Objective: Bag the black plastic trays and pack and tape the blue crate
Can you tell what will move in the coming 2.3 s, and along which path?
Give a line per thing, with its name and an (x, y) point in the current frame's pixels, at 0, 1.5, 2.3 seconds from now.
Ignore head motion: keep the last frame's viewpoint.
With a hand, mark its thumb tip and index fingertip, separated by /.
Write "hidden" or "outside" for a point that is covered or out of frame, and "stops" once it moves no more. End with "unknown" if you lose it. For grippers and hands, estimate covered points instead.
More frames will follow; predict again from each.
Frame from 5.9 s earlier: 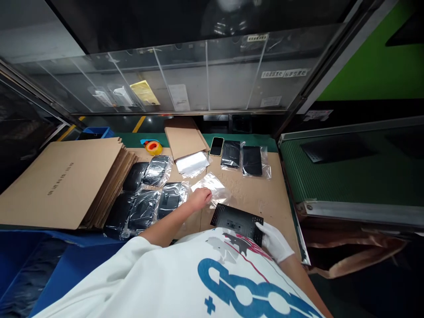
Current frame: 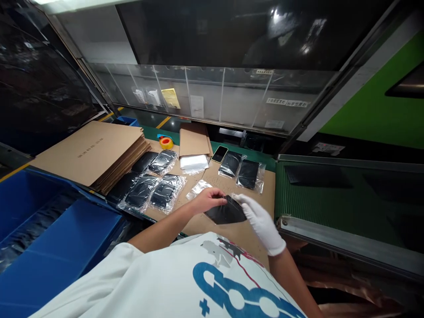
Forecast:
black perforated plastic tray: (225, 210) (243, 208) (244, 208)
clear plastic bag: (224, 208) (243, 210) (248, 210)
black perforated plastic tray: (318, 176) (318, 176) (293, 169)
clear plastic bag: (198, 189) (198, 189) (208, 189)
left hand: (227, 202)/(225, 200) (228, 226)/(230, 225) (210, 201)/(208, 187)
right hand: (245, 206)/(241, 195) (254, 224)/(252, 217) (309, 172)/(305, 171)

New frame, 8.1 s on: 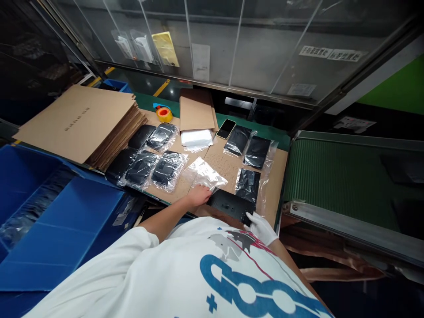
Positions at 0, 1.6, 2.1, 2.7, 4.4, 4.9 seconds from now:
black perforated plastic tray: (231, 206) (220, 191) (216, 195) (227, 193) (245, 189) (245, 189)
clear plastic bag: (204, 175) (211, 172) (214, 194) (226, 191) (249, 191) (249, 191)
black perforated plastic tray: (409, 217) (409, 217) (409, 217) (409, 217) (409, 217) outside
left hand: (209, 197)/(208, 197) (209, 191)/(210, 195) (213, 182)/(218, 172) (214, 183)/(215, 184) (182, 191)/(185, 189) (190, 196)/(192, 195)
right hand: (247, 213)/(245, 211) (222, 204)/(219, 200) (225, 208)/(223, 202) (229, 227)/(235, 189) (256, 206)/(257, 206) (360, 189)/(369, 186)

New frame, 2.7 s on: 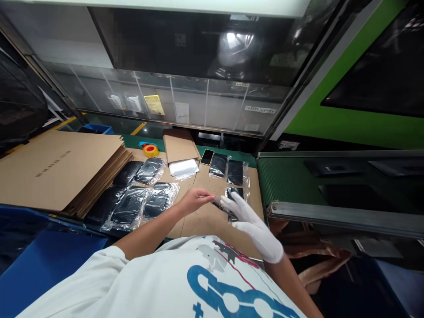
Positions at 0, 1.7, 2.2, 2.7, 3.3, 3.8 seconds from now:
black perforated plastic tray: (225, 206) (237, 204) stops
clear plastic bag: (224, 205) (241, 206) stops
black perforated plastic tray: (350, 196) (350, 196) (363, 192) (283, 176) (95, 164) (83, 175)
left hand: (215, 198)/(215, 199) (184, 216)/(185, 214) (192, 219)/(193, 219) (182, 197)/(187, 194) (144, 185)/(151, 180) (133, 182)/(137, 198)
right hand: (238, 224)/(234, 194) (248, 218)/(249, 218) (306, 185)/(310, 183) (312, 159)/(299, 163) (201, 188)/(205, 179) (199, 187)/(194, 186)

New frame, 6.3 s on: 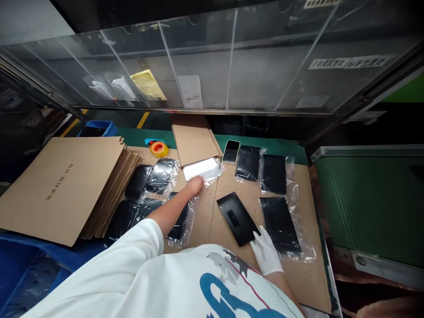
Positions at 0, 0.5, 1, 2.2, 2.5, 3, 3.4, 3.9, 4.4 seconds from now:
black perforated plastic tray: (238, 218) hidden hidden (218, 186) (215, 183) (216, 196) (220, 199) (216, 194) (211, 194)
clear plastic bag: (203, 171) (202, 172) (203, 171) (201, 169) (200, 169) (201, 169) (204, 171) (202, 176) (202, 186)
left hand: (203, 183)/(202, 184) (201, 184)/(201, 187) (201, 181)/(199, 183) (200, 185)/(204, 184) (200, 188)/(205, 187) (205, 176)/(212, 175) (225, 184)/(225, 186) (201, 186)/(199, 191) (208, 210)/(206, 216)

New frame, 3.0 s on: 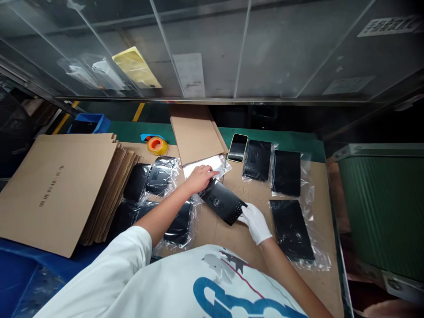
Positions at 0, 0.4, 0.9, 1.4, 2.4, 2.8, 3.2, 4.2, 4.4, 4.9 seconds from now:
black perforated plastic tray: (223, 201) (228, 206) (223, 200) (217, 201) (211, 274) (217, 264) (224, 281) (245, 240) (244, 237) (247, 249)
clear plastic bag: (205, 171) (208, 174) (207, 178) (207, 191) (204, 273) (215, 265) (223, 290) (249, 242) (248, 239) (252, 254)
left hand: (210, 178)/(217, 176) (232, 187)/(232, 188) (205, 188)/(203, 193) (214, 217)/(211, 223) (197, 276)/(179, 252) (220, 286)/(217, 281) (206, 274)/(205, 281) (203, 264)/(206, 270) (208, 265)/(210, 269) (212, 256)/(210, 259)
right hand: (242, 206)/(241, 205) (243, 214)/(241, 211) (240, 216)/(240, 212) (236, 208)/(235, 205) (254, 276)/(252, 254) (252, 271)/(248, 254) (243, 275)/(240, 250) (264, 247)/(263, 248) (259, 245)/(258, 249) outside

